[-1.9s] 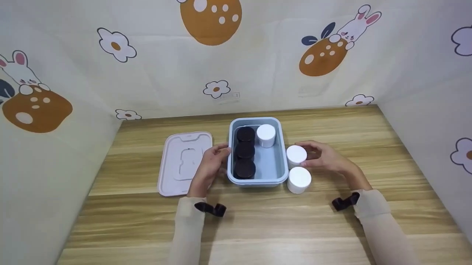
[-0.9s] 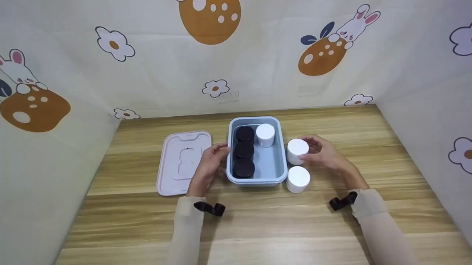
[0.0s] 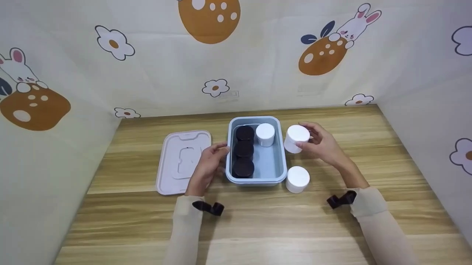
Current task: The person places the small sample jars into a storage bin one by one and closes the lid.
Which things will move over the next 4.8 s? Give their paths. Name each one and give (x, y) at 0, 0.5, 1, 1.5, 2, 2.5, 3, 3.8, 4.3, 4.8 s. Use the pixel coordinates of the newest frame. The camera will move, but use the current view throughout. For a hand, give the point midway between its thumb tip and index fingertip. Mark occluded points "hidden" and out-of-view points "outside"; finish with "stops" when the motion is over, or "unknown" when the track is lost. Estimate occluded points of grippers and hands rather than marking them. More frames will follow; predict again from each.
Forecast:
small white jar: (296, 138) (289, 133) (275, 134) (268, 137) (265, 145) (265, 149) stops
right hand: (295, 136) (285, 131) (271, 134) (263, 138) (259, 147) (260, 152) (259, 151) (278, 147) (294, 160) (293, 176)

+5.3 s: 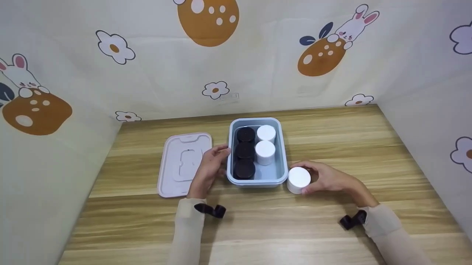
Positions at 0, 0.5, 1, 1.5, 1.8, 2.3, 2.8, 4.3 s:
small white jar: (299, 180) (302, 173) (304, 161) (296, 151) (288, 149) (274, 153) (268, 158) (267, 168)
right hand: (294, 182) (297, 175) (299, 161) (290, 151) (282, 149) (268, 155) (262, 160) (261, 169)

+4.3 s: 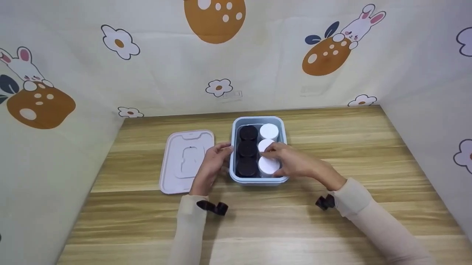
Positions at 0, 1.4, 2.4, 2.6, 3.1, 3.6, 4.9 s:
white plastic bin lid: (187, 161) (187, 161) (189, 162) (188, 161) (188, 161) (189, 162) (208, 169)
left hand: (230, 148) (184, 156) (159, 163) (162, 164) (161, 158) (168, 154) (204, 160)
right hand: (263, 167) (218, 171) (207, 182) (209, 181) (209, 184) (195, 170) (212, 155)

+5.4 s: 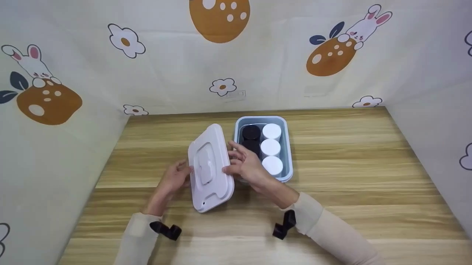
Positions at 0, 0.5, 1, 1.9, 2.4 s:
white plastic bin lid: (210, 168) (223, 163) (244, 150) (262, 148) (262, 147)
left hand: (187, 166) (197, 166) (214, 147) (236, 139) (235, 138)
right hand: (223, 158) (238, 154) (263, 145) (282, 145) (282, 147)

